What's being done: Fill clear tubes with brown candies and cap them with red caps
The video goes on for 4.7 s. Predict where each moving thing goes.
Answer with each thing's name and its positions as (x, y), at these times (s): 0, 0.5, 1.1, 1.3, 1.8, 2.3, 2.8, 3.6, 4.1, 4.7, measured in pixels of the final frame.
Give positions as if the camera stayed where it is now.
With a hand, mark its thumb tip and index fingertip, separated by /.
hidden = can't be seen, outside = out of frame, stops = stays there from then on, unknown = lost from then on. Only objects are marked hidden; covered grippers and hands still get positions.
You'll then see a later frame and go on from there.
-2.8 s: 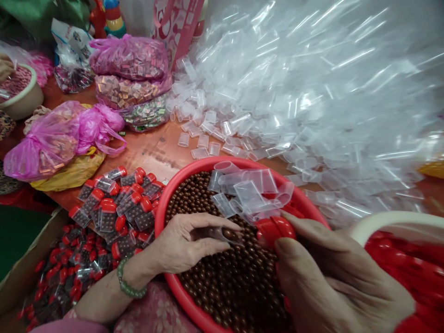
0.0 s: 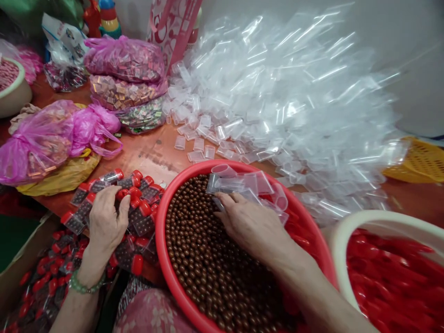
clear plastic tube: (220, 202) (228, 217) (226, 225) (226, 229) (224, 239) (233, 251) (232, 255) (214, 239) (218, 240) (211, 227)
left hand: (127, 197)/(124, 189) (133, 200)/(129, 186) (185, 238)/(189, 214) (207, 258)/(189, 218) (217, 261)/(207, 213) (233, 266)/(235, 235) (244, 265)/(245, 254) (240, 262)/(227, 232) (248, 256)/(235, 245) (236, 235)/(227, 228)
right hand: (221, 209)/(214, 200) (219, 222)/(214, 205) (215, 244)/(195, 242) (209, 250)/(191, 238) (223, 251)/(209, 228) (246, 269)/(219, 239) (310, 265)/(290, 254) (260, 232)/(256, 236) unknown

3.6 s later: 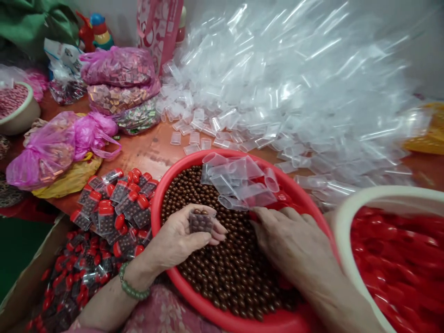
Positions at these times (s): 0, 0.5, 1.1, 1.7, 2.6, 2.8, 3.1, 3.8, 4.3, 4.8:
clear plastic tube: (201, 222) (203, 222) (198, 212) (221, 243) (202, 221) (197, 217) (195, 215) (202, 226) (200, 224) (205, 226)
red cap: hidden hidden (240, 233) (236, 223) (220, 228) (218, 229) (223, 229) (213, 212) (233, 207) (212, 214)
left hand: (222, 239)/(215, 216) (228, 232)/(220, 226) (221, 217)/(214, 212) (217, 243)/(239, 236) (224, 229)/(220, 221) (227, 226)/(215, 219) (228, 226)/(213, 221) (228, 236)/(219, 243) (227, 244)/(221, 228) (220, 237)/(221, 237)

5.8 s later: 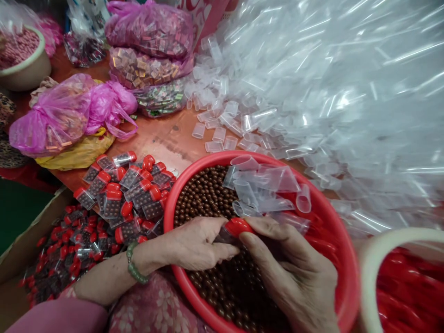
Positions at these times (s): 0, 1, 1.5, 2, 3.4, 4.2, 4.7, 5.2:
clear plastic tube: (228, 237) (222, 231) (213, 237) (194, 271) hidden hidden hidden hidden
red cap: (238, 227) (230, 220) (220, 221) (193, 250) hidden hidden hidden hidden
clear plastic tube: hidden hidden hidden hidden (214, 244) (224, 235) (234, 239) (224, 233)
left hand: (240, 254)/(237, 250) (261, 242)/(236, 251) (218, 206)/(230, 239) (183, 235)/(190, 255) (196, 251)/(219, 228) (223, 241)/(242, 235) (236, 242)/(246, 237) (237, 245)/(240, 242)
right hand: (240, 232)/(241, 228) (212, 239)/(229, 205) (210, 237)/(217, 210) (211, 263)/(190, 239) (212, 228)/(215, 237) (239, 235)/(226, 230) (293, 236)/(306, 250) (324, 270)/(312, 256)

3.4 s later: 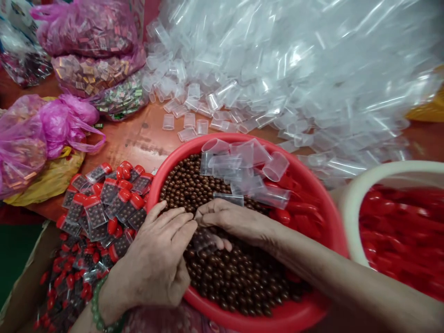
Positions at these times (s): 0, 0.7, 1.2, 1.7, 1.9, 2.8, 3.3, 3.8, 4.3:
clear plastic tube: (204, 240) (206, 234) (217, 235) (207, 231) (198, 225) (184, 215) (186, 219) (199, 222) (196, 219)
red cap: hidden hidden hidden hidden hidden (205, 211) (222, 224) (211, 225) (213, 231)
left hand: (186, 256)/(203, 225) (206, 241)/(222, 230) (219, 238)/(228, 229) (221, 240)/(224, 236) (216, 234)/(217, 230) (207, 219)/(196, 217) (212, 225)/(204, 217) (214, 235)/(209, 201) (210, 232)/(212, 212)
right hand: (199, 225)/(204, 233) (221, 229)/(209, 227) (275, 211)/(291, 220) (307, 240)/(295, 227) (282, 233)/(269, 226) (230, 211)/(218, 219) (227, 225)/(227, 205) (211, 230)/(199, 228) (216, 224)/(209, 220)

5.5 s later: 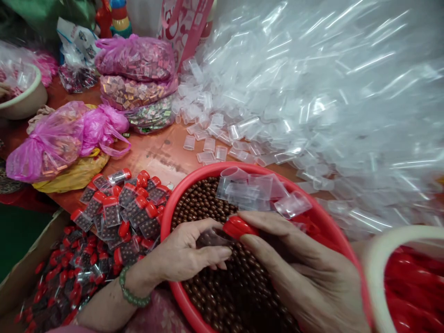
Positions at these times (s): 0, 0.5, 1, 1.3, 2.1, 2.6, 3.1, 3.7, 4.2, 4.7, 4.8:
clear plastic tube: (215, 240) (212, 241) (209, 236) (209, 236) (205, 231) (204, 228) (207, 252) (135, 250) (128, 210) stops
red cap: (238, 228) (226, 232) (220, 223) (222, 225) (212, 218) (210, 217) (209, 232) (140, 235) (132, 197) stops
clear plastic tube: (242, 226) (242, 226) (242, 226) (242, 226) (242, 226) (242, 226) (242, 226) (242, 226) (231, 229) (228, 236) (227, 238)
left hand: (247, 255)/(241, 245) (248, 259)/(231, 258) (234, 244)/(222, 261) (245, 252)/(226, 254) (214, 227)/(218, 253) (213, 225)/(214, 254) (205, 213)/(220, 239) (138, 227)/(150, 235) (194, 231)/(205, 218) (194, 233)/(209, 217) (192, 232)/(206, 213)
right hand: (246, 234)/(243, 219) (225, 244)/(226, 229) (206, 246)/(217, 215) (226, 230)/(226, 226) (191, 254)/(211, 209) (195, 238)/(202, 200) (198, 247)/(201, 220) (225, 254)/(216, 232) (244, 233)/(230, 228) (212, 247)/(198, 244) (207, 252)/(193, 243)

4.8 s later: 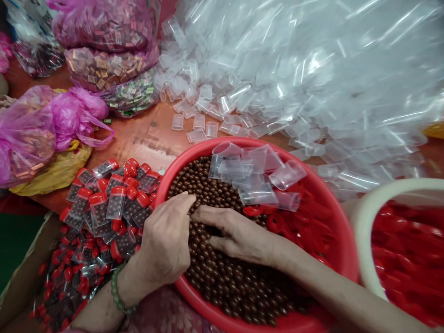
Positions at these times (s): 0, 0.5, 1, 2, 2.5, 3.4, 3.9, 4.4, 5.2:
clear plastic tube: (222, 219) (218, 234) (223, 231) (215, 235) (201, 223) (209, 234) (214, 237) (208, 235) (209, 233)
red cap: hidden hidden hidden (276, 236) (256, 237) (242, 241) (247, 225) (218, 225) (219, 220)
left hand: (183, 220)/(197, 197) (226, 245)/(218, 202) (225, 235)/(226, 230) (237, 249)/(233, 241) (228, 232)/(214, 223) (242, 242)/(236, 239) (258, 255)/(242, 244) (253, 252)/(230, 256) (250, 251)/(232, 249)
right hand: (202, 234)/(188, 228) (220, 251)/(196, 231) (275, 235)/(258, 228) (296, 214)/(288, 204) (284, 234)/(290, 232) (243, 254)/(231, 230) (243, 229)/(253, 222) (219, 244)/(218, 227) (223, 221)/(216, 212)

